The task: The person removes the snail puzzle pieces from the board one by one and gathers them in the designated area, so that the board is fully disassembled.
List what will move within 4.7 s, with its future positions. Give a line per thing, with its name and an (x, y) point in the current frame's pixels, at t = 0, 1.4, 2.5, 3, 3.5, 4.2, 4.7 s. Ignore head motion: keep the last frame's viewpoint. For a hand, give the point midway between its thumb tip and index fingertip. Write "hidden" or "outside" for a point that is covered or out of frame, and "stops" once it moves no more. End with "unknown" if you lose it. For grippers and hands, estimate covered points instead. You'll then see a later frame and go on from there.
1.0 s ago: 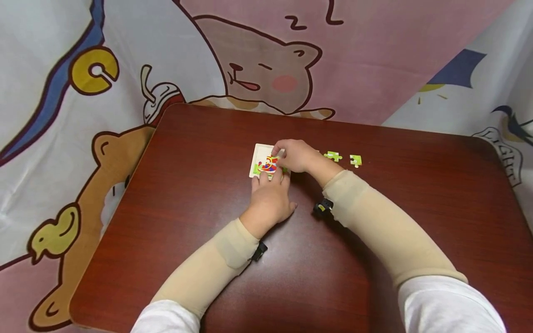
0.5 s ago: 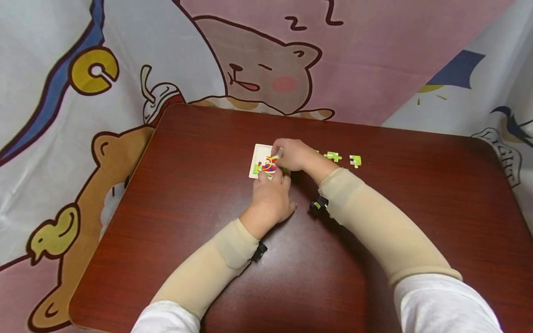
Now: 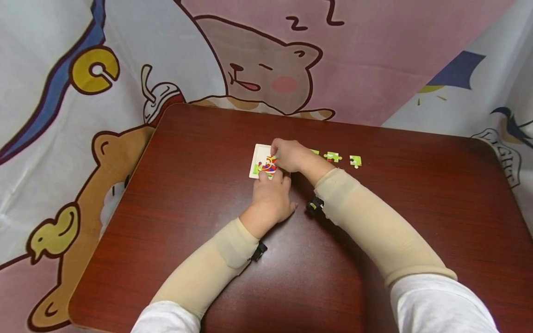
red and yellow striped center puzzle piece: (271, 161) (270, 161) (266, 162) (277, 154) (305, 156) (331, 168) (335, 170)
right hand: (280, 159) (278, 159) (276, 157) (288, 149) (315, 154) (340, 162) (345, 166)

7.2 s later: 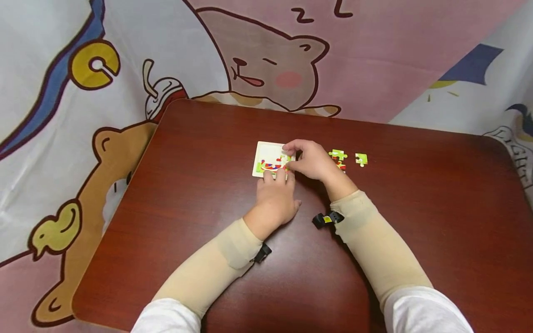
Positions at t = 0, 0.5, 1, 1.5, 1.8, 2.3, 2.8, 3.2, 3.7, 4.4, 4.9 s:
white and green side puzzle piece: (285, 160) (286, 160) (285, 160) (285, 159) (286, 159) (288, 157) (312, 161) (337, 159) (359, 171) (363, 174) (365, 173)
right hand: (291, 157) (291, 160) (291, 160) (291, 159) (291, 159) (294, 154) (320, 155) (345, 157) (365, 166) (369, 166) (362, 160)

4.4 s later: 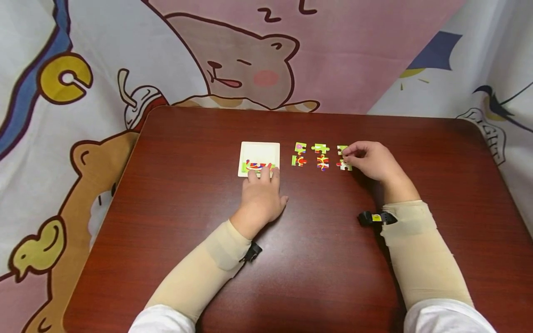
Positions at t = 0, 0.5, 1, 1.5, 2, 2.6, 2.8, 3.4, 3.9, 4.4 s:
right hand: (351, 157) (343, 152) (297, 156) (268, 166) (262, 159) (255, 160) stops

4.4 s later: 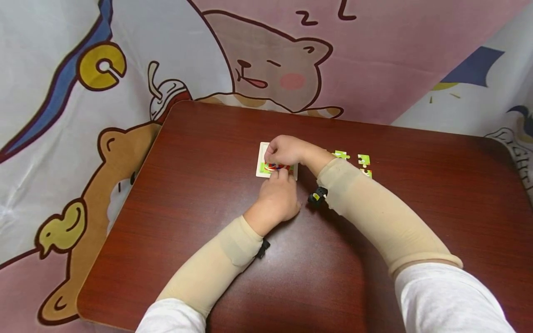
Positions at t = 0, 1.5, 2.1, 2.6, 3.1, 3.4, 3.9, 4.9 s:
green corner puzzle piece with purple tab: (265, 167) (265, 168) (270, 163) (296, 164) (314, 179) (315, 183) stops
right hand: (273, 161) (270, 167) (275, 160) (303, 160) (322, 176) (323, 179) (325, 180) (308, 167)

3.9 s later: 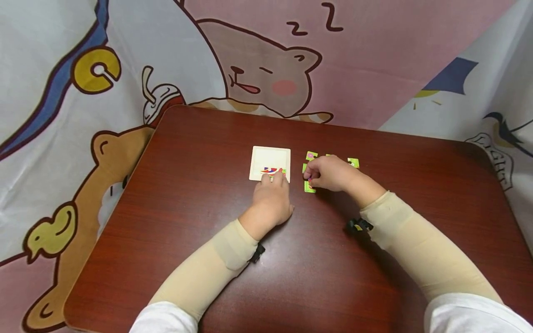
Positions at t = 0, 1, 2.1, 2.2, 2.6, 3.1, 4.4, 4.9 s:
rainbow striped edge puzzle piece: (270, 171) (270, 171) (269, 174) (269, 174) (270, 173) (269, 172) (339, 181) (336, 192)
right hand: (316, 182) (299, 170) (273, 170) (273, 171) (275, 170) (275, 169) (347, 176) (344, 189)

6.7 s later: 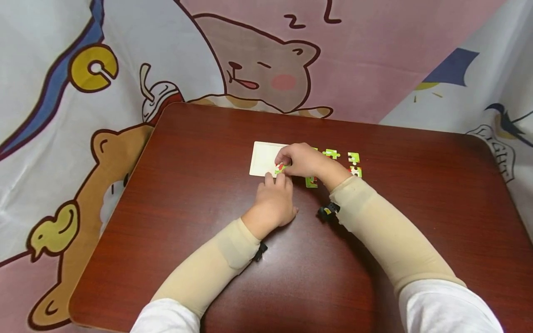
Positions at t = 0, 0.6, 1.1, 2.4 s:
green corner puzzle piece with orange patch: (280, 169) (281, 169) (287, 165) (356, 187)
right hand: (288, 169) (286, 169) (295, 160) (361, 184)

